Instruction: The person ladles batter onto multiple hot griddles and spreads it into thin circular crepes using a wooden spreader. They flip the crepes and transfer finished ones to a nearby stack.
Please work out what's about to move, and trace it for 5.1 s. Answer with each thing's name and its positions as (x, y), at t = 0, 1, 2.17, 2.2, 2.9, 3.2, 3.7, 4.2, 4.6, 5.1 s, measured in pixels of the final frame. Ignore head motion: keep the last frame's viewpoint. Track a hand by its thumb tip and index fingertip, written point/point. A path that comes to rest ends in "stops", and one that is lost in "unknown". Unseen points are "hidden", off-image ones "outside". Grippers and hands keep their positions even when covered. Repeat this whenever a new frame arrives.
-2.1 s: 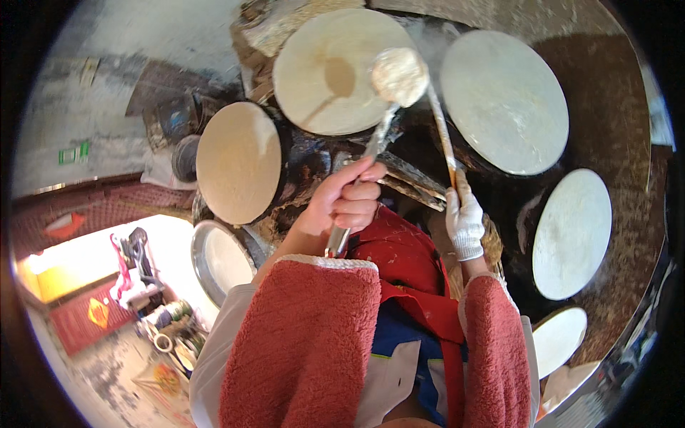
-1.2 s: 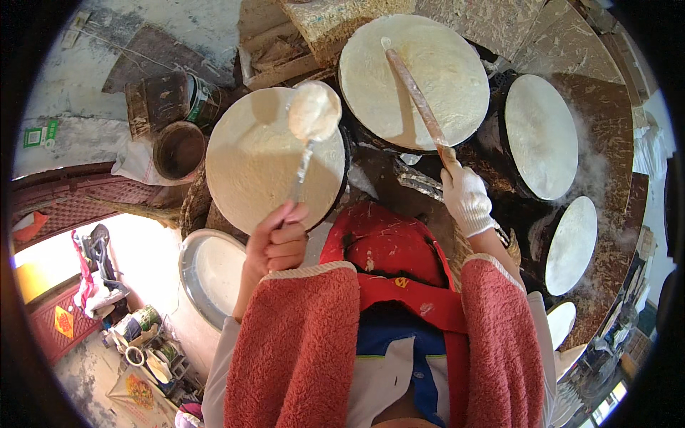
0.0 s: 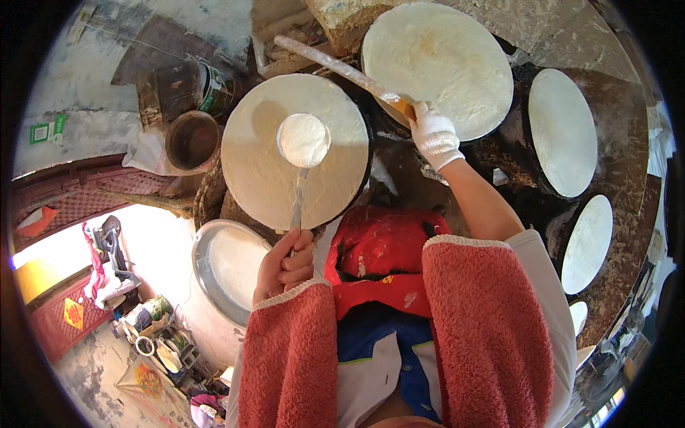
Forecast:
metal ladle: (302, 178) (500, 287) (502, 393) (503, 389) (404, 304) (276, 248) (213, 223) (212, 195) (221, 216) (219, 237)
long flat wooden spreader: (348, 73) (562, 379) hidden hidden (381, 299) (287, 291) (242, 279) (225, 248) (237, 269) (237, 292)
thin round cooked crepe: (437, 71) (563, 308) (393, 423) stops
dark oiling rag: hidden hidden hidden hidden hidden hidden outside outside outside (375, 123)
left hand: (293, 228)/(293, 246) (465, 297)/(454, 313) (491, 397)/(486, 406) (490, 393)/(484, 403) (397, 321)/(386, 336) (297, 281)/(295, 299) (230, 272)/(235, 278) (223, 240)/(226, 250) (235, 261)/(236, 271) (238, 281)/(238, 289)
right hand: (412, 117)/(418, 108) (555, 361)/(551, 357) (356, 420)/(352, 412) (357, 422)/(353, 413) (417, 346)/(424, 318) (326, 250)/(334, 245) outside outside outside (385, 138)/(377, 123)

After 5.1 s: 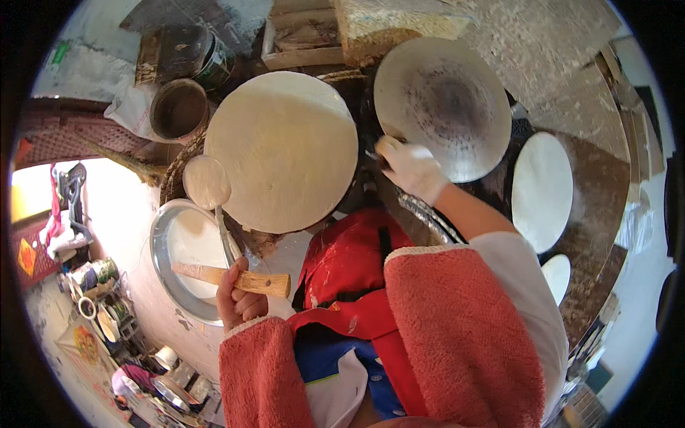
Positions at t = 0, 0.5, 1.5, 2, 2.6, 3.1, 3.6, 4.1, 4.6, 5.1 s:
metal ladle: (221, 219) (237, 178) (212, 184) (214, 199) (200, 258) (218, 277) (198, 296) (119, 343) (187, 334) (223, 292)
long flat wooden spreader: (228, 277) (224, 246) (220, 244) (236, 252) (202, 292) (215, 243) (219, 288) (129, 297) (208, 235) (397, 200)
dark oiling rag: (387, 151) (493, 171) (417, 188) outside stops
left hand: (232, 266)/(230, 274) (225, 235)/(225, 243) (222, 236)/(223, 237) (233, 247)/(235, 244) (224, 264)/(228, 282) (230, 283)/(234, 293) (199, 294)/(203, 308) (132, 344)/(141, 356) (203, 333)/(209, 343) (237, 316)/(235, 332)
right hand: (388, 165)/(386, 150) (500, 166)/(504, 168) (418, 199)/(418, 185) outside (246, 264)/(217, 240) (252, 264)/(239, 247) (257, 308)/(255, 294) (194, 314)/(167, 311) (302, 287)/(285, 272) (399, 277)/(405, 259)

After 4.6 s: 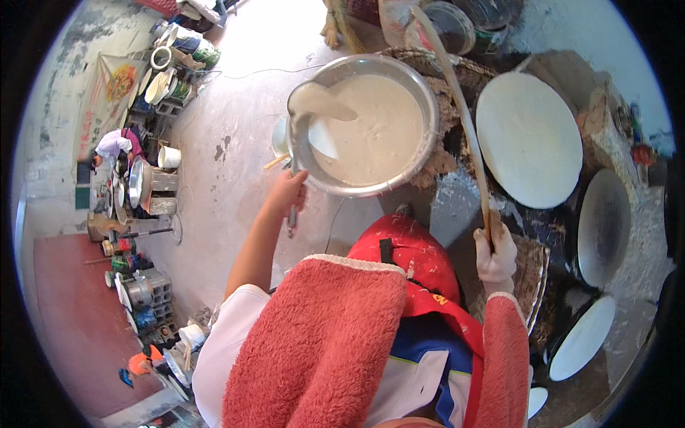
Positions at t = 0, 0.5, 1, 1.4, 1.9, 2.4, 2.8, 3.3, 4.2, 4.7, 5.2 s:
metal ladle: (293, 150) (471, 165) (618, 256) (629, 212) (642, 196) (628, 203) (642, 170) (607, 156) (582, 181) (582, 172) (530, 116)
long flat wooden spreader: (467, 120) (556, 250) (602, 284) (596, 271) (602, 276) (608, 257) (614, 256) (615, 234) (615, 217) (573, 240) (590, 194)
left hand: (309, 168)/(303, 181) (444, 194)/(431, 203) (609, 269)/(606, 263) (616, 226)/(611, 223) (636, 203)/(631, 197) (621, 208)/(617, 201) (629, 190)/(620, 190) (595, 178)/(593, 191) (568, 220)/(568, 243) (567, 204)/(559, 220) (510, 150)/(499, 165)
right hand: (481, 235)/(490, 210) (505, 300)/(516, 293) (562, 296)/(565, 295) (569, 277)/(568, 276) (583, 267)/(579, 269) (585, 263)/(583, 264) (592, 270)/(592, 270) (601, 264)/(601, 261) (608, 255)/(607, 250) (559, 300)/(561, 292) (557, 211)/(554, 211)

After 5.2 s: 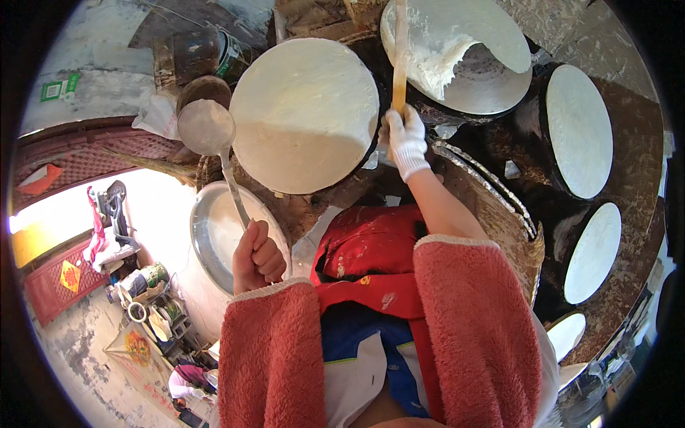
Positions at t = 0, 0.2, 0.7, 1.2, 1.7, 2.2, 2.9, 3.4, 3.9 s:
metal ladle: (229, 177) (218, 177) (216, 170) (226, 158) (262, 148) (317, 140) (389, 140) (431, 110) (447, 68)
long flat wooden spreader: (400, 53) (430, 70) (416, 49) (425, 68) (412, 93) (432, 119) (510, 65) (499, 86) (479, 66)
left hand: (250, 220)/(254, 246) (239, 222)/(241, 246) (235, 215)/(236, 238) (242, 206)/(240, 231) (273, 202)/(270, 230) (327, 201)/(322, 232) (403, 209)/(397, 242) (426, 137)/(414, 155) (454, 84)/(450, 95)
right hand: (393, 115)/(394, 116) (415, 130)/(409, 132) (412, 100)/(404, 116) (420, 125)/(412, 137) (433, 154)/(424, 163) (466, 185)/(460, 189) (524, 126)/(512, 139) (509, 144)/(501, 150) (501, 127)/(494, 140)

